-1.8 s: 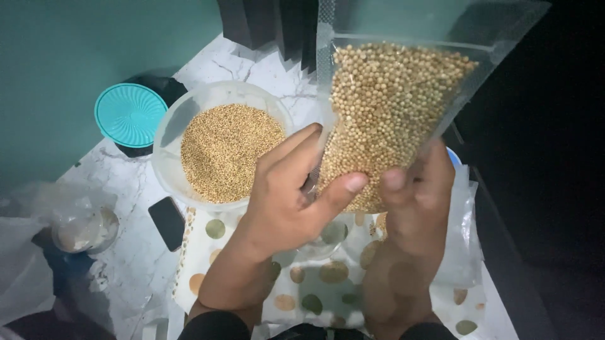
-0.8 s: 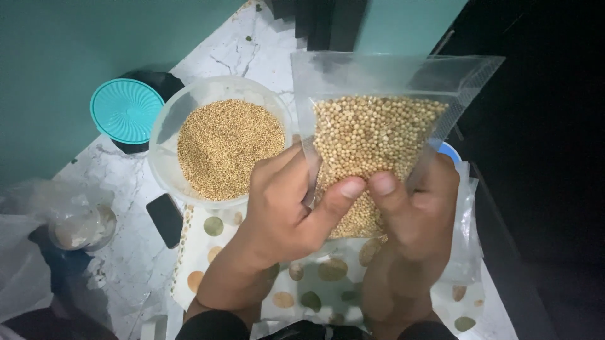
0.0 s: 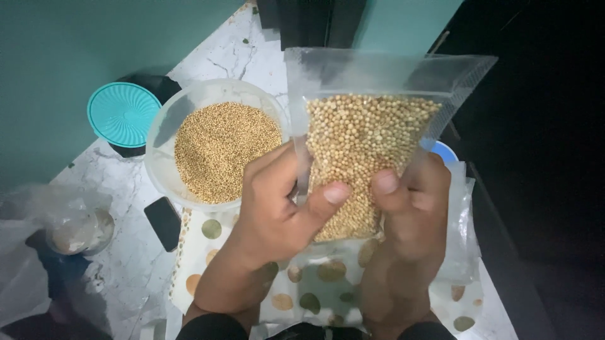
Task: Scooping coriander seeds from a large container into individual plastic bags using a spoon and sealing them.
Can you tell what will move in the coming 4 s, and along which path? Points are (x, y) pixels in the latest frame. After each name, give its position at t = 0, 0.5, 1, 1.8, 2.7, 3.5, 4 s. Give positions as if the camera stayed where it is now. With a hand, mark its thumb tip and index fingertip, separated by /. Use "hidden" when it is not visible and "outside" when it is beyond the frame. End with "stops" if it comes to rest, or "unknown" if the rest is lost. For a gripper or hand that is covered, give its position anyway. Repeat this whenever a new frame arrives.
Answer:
clear plastic bag of coriander seeds: (364, 144) (355, 165) (366, 171) (365, 175) (353, 181) (351, 173) (345, 177)
left hand: (336, 188)/(296, 197) (337, 175)/(305, 193) (340, 186)/(297, 207) (321, 194)/(325, 167) (308, 175)/(298, 205) (297, 165)/(317, 137) (305, 161)/(311, 141)
right hand: (376, 170)/(356, 156) (370, 184)/(361, 148) (383, 176)/(368, 171) (393, 179)/(401, 197) (397, 169)/(390, 174) (407, 163)/(376, 138) (408, 164)/(421, 156)

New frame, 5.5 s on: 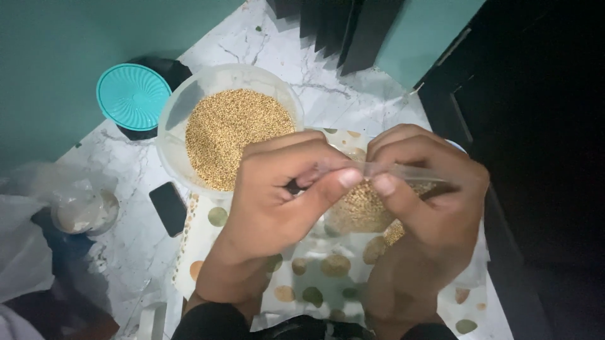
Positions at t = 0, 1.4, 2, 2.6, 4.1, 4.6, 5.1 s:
clear plastic bag of coriander seeds: (371, 194) (385, 151) (344, 158) (339, 167) (330, 176) stops
metal spoon: hidden (235, 174) (239, 182) (244, 186) hidden (309, 285) (315, 299)
small clear plastic cup: (322, 223) (322, 223) (322, 223) (322, 223) (322, 240) (294, 229) (294, 229)
left hand: (358, 173)/(358, 176) (178, 172)/(244, 143) (197, 146)/(253, 126) (181, 150)/(233, 128) unknown
right hand: (372, 172)/(368, 174) (398, 107)/(383, 100) (385, 159)/(374, 128) (378, 182)/(363, 158) (327, 282)/(328, 273) (327, 289)/(323, 277) (332, 272)/(349, 289)

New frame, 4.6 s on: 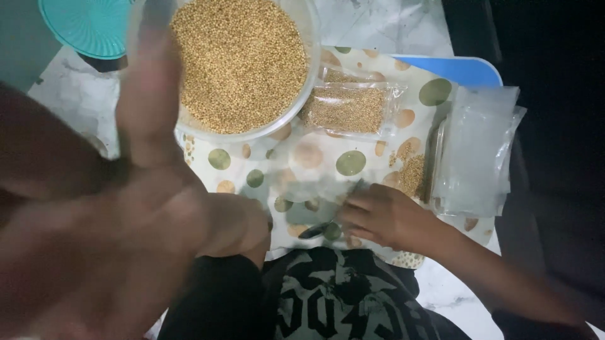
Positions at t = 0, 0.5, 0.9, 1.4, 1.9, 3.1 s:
metal spoon: (323, 228) (327, 238) (384, 203) (430, 104) (359, 3) (191, 109)
small clear plastic cup: (308, 172) (308, 172) (308, 172) (305, 169) (301, 167) (291, 167)
right hand: (342, 230)/(338, 220) (345, 212)/(361, 227) (370, 207)/(368, 212) (371, 118)/(363, 118) (327, 155)/(320, 154) (310, 164)/(296, 145)

